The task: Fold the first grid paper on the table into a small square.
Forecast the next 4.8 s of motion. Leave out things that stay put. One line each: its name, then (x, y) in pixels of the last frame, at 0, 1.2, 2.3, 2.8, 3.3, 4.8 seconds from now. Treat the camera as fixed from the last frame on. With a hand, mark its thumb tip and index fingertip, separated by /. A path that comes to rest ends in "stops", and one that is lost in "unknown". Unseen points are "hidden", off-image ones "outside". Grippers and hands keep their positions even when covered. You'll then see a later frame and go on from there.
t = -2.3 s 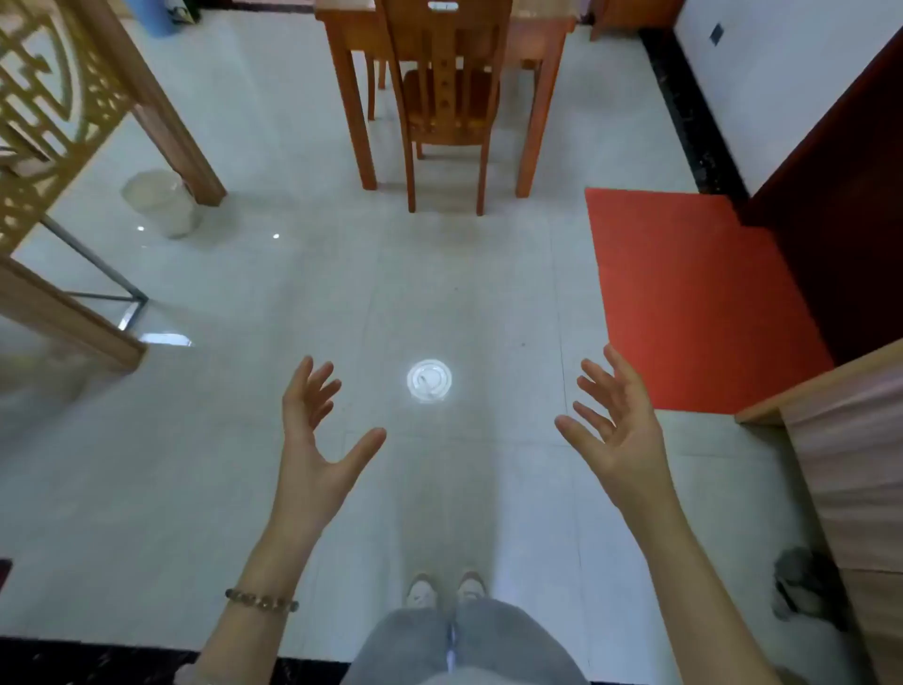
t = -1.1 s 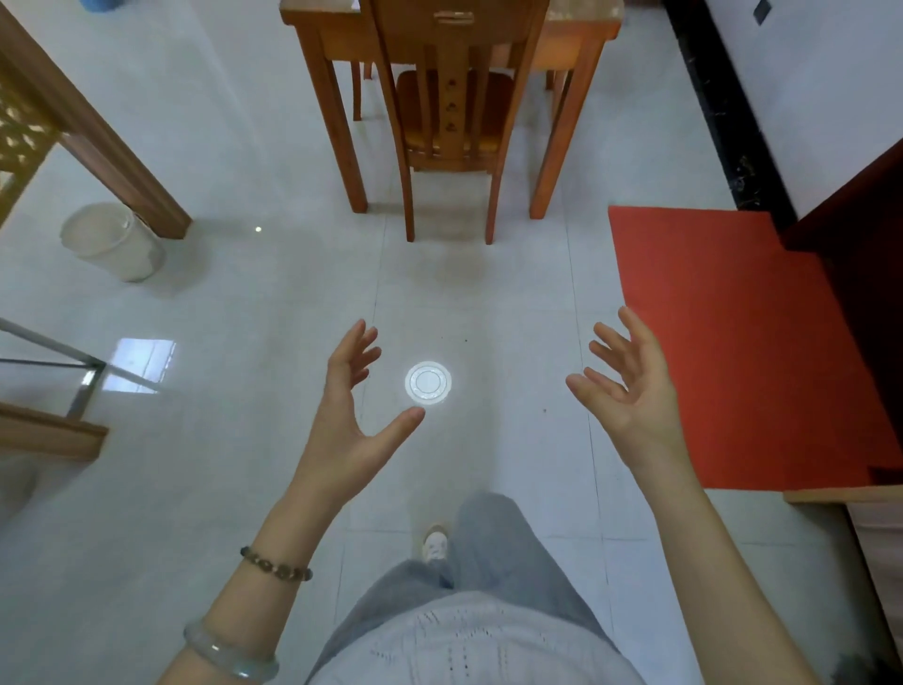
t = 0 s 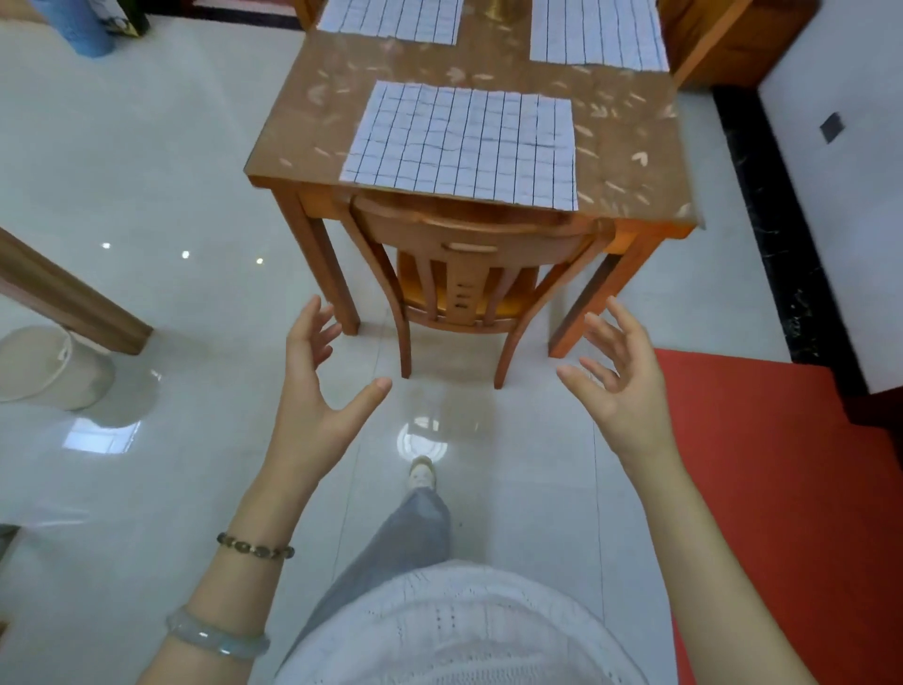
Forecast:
white grid paper: (463, 144) (463, 144) (466, 172) (473, 125) (482, 119) (481, 165)
left hand: (392, 375)/(322, 291) (440, 51)/outside (396, 101)/(394, 86) (392, 52)/(389, 53) (386, 87)/(379, 84) (402, 129)/(395, 129)
right hand: (558, 365)/(603, 296) (555, 69)/(585, 20) (554, 114)/(557, 101) (572, 66)/(569, 66) (597, 107)/(584, 107) (574, 131)/(573, 127)

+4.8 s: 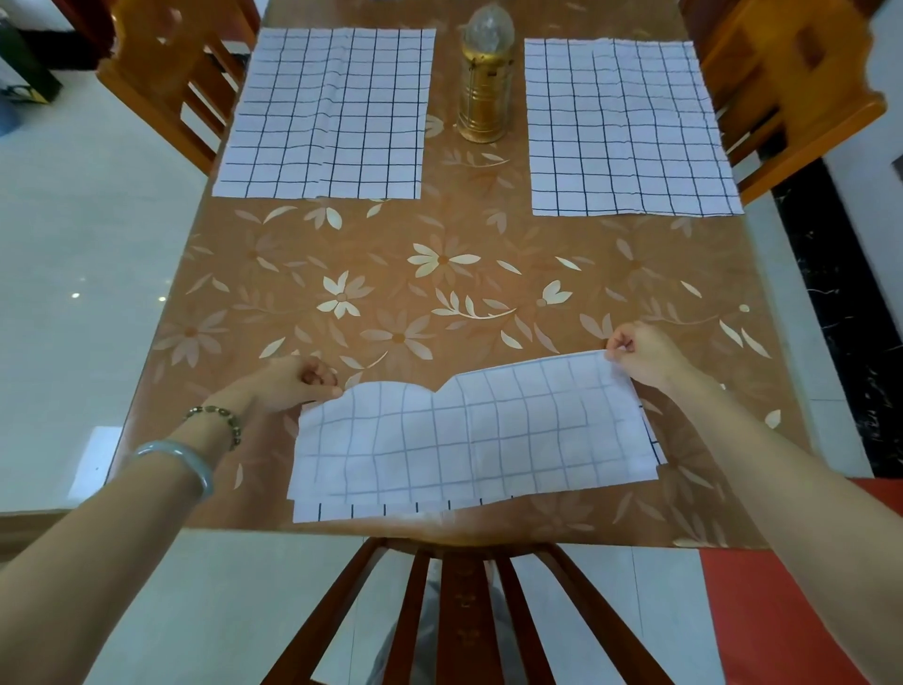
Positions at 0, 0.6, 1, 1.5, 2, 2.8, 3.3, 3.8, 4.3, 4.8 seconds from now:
white grid paper: (473, 441) (488, 438) (475, 426) (474, 418) (475, 417) (475, 417) (476, 416) (413, 411) (500, 424) (507, 422)
left hand: (344, 395)/(332, 396) (367, 410)/(353, 412) (340, 370)/(320, 394) (330, 367)/(316, 364) (455, 405)/(445, 382) (337, 412)/(296, 399) (330, 401)/(314, 405) (267, 360)/(250, 370) (506, 386)/(503, 399) (595, 426)/(575, 412)
right hand: (614, 355)/(614, 360) (627, 342)/(626, 339) (625, 349)/(624, 349) (635, 332)/(641, 350) (457, 402)/(461, 374) (512, 404)/(500, 381) (470, 431)/(474, 375) (405, 439)/(417, 366) (540, 381)/(534, 373) (571, 408)/(571, 412)

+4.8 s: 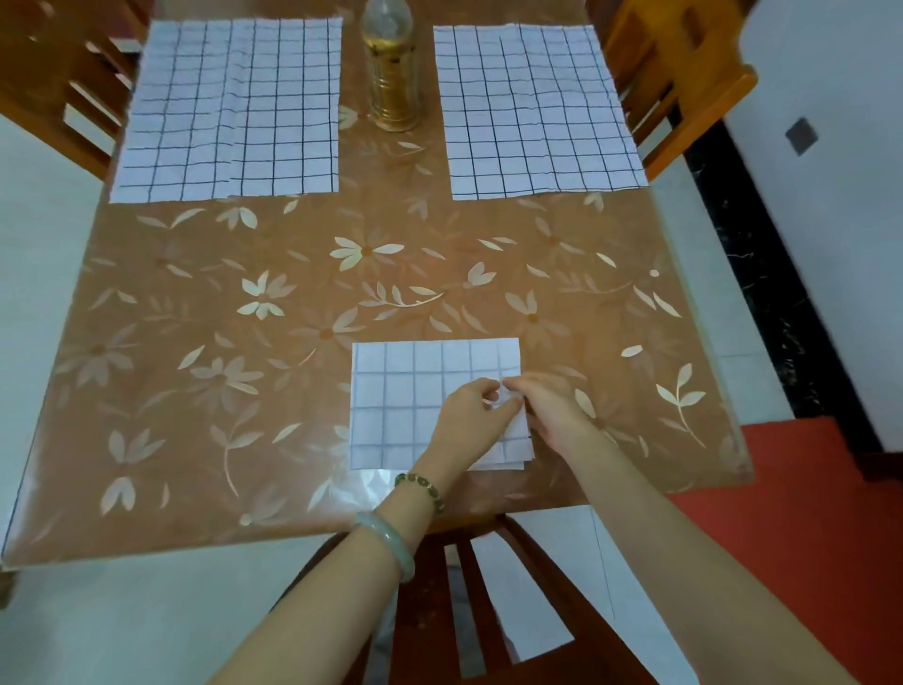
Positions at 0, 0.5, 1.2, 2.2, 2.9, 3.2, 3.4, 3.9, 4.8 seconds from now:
white grid paper: (439, 404) (442, 406) (438, 405) (436, 405) (376, 418) (405, 410) stops
left hand: (519, 397)/(503, 387) (418, 407)/(394, 370) (407, 410)/(391, 369) (365, 401)/(351, 410) (314, 403)/(302, 414) (410, 389)/(403, 364) (436, 402)/(439, 403) (395, 396)/(380, 367) (381, 467)/(369, 368)
right hand: (498, 383)/(499, 387) (516, 390)/(528, 362) (485, 383)/(500, 355) (434, 416)/(440, 357) (358, 453)/(360, 364) (418, 377)/(416, 368) (439, 371)/(435, 392) (447, 387)/(452, 386) (417, 405)/(440, 354)

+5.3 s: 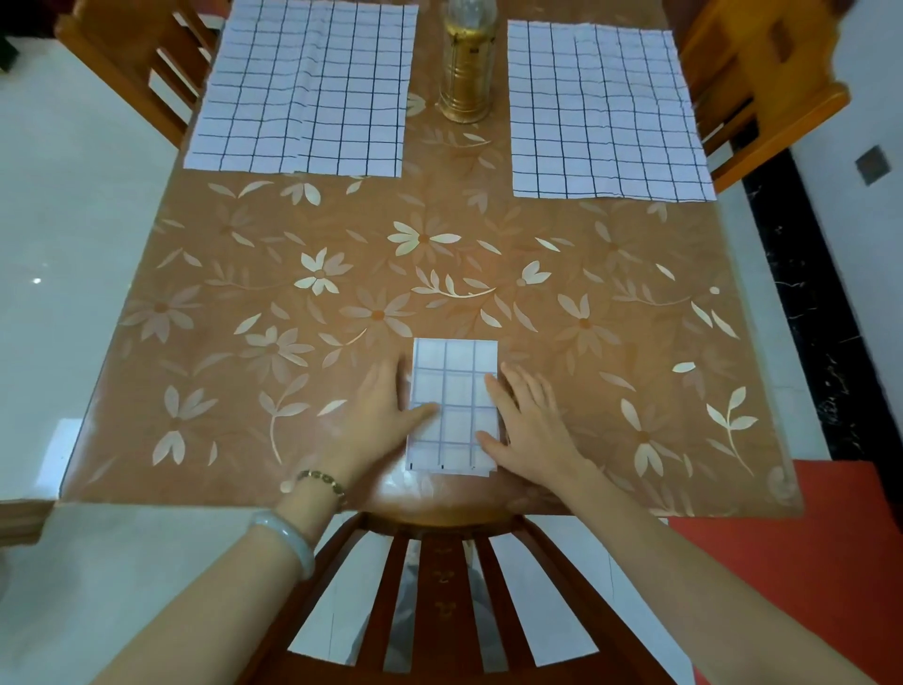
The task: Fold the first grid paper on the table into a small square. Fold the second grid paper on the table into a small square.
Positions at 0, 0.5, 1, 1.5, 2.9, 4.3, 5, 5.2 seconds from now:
white grid paper: (453, 404) (456, 414) (314, 401) (190, 281) (185, 217) hidden hidden hidden
left hand: (439, 404)/(405, 351) (446, 415)/(453, 394) (249, 435)/(264, 405) (129, 283)/(132, 272) (161, 223)/(172, 190) outside outside outside
right hand: (478, 432)/(492, 381) (474, 391)/(489, 333) (361, 352)/(358, 352) (245, 279)/(251, 271) (195, 250)/(221, 204) outside outside outside

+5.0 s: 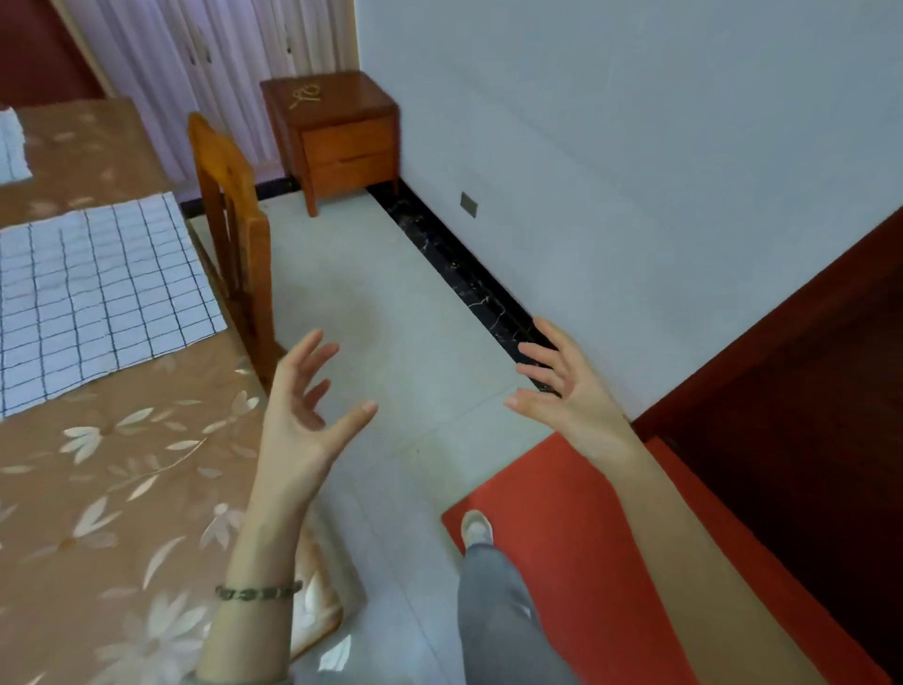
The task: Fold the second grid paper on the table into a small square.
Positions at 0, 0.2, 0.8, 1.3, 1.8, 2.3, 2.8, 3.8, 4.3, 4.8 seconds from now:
white grid paper: (96, 294) (96, 294) (96, 294) (96, 294) (96, 294) (96, 294) (96, 294) (110, 306) (98, 267) (137, 279)
left hand: (377, 399)/(326, 326) (389, 302)/(333, 252) (261, 203)/(198, 185) (143, 126)/(77, 119) (105, 125)/(10, 123) (103, 190)/(37, 219) (30, 333)/outside outside (12, 335)/(17, 330) (177, 340)/(170, 326)
right hand: (506, 399)/(537, 318) (499, 303)/(516, 237) (316, 174)/(305, 118) (188, 105)/(159, 60) (116, 106)/(61, 82) (75, 139)/(2, 125) (11, 197)/outside outside outside (121, 182)/(122, 195)

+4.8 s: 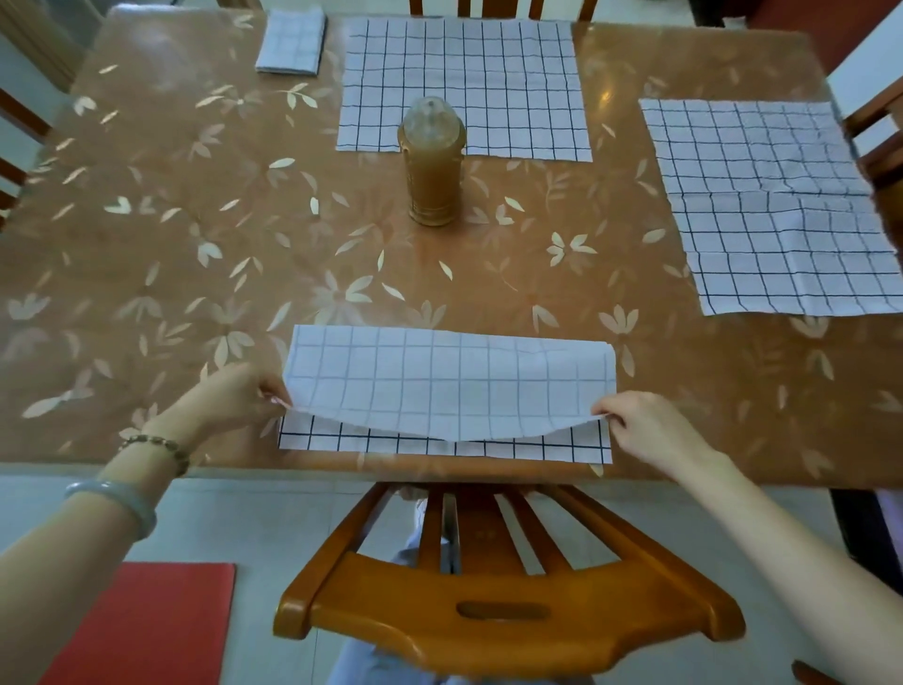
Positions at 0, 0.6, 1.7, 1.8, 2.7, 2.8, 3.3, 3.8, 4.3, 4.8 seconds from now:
white grid paper: (449, 391) (441, 397) (447, 395) (447, 395) (411, 388) (413, 391) (501, 387) (504, 398) stops
left hand: (274, 410)/(284, 409) (357, 388)/(349, 372) (330, 353)/(278, 337) (334, 362)/(286, 352) (290, 345)/(284, 344) (319, 337)/(310, 345) (534, 364)/(525, 375) (509, 376)/(503, 370) (473, 396)/(443, 359) (477, 392)/(444, 359)
right hand: (610, 418)/(591, 412) (567, 396)/(551, 362) (514, 369)/(529, 326) (462, 382)/(464, 342) (413, 421)/(419, 350) (411, 420)/(417, 349) (575, 341)/(555, 352) (557, 385)/(555, 386) (555, 380)/(565, 386) (490, 376)/(492, 339)

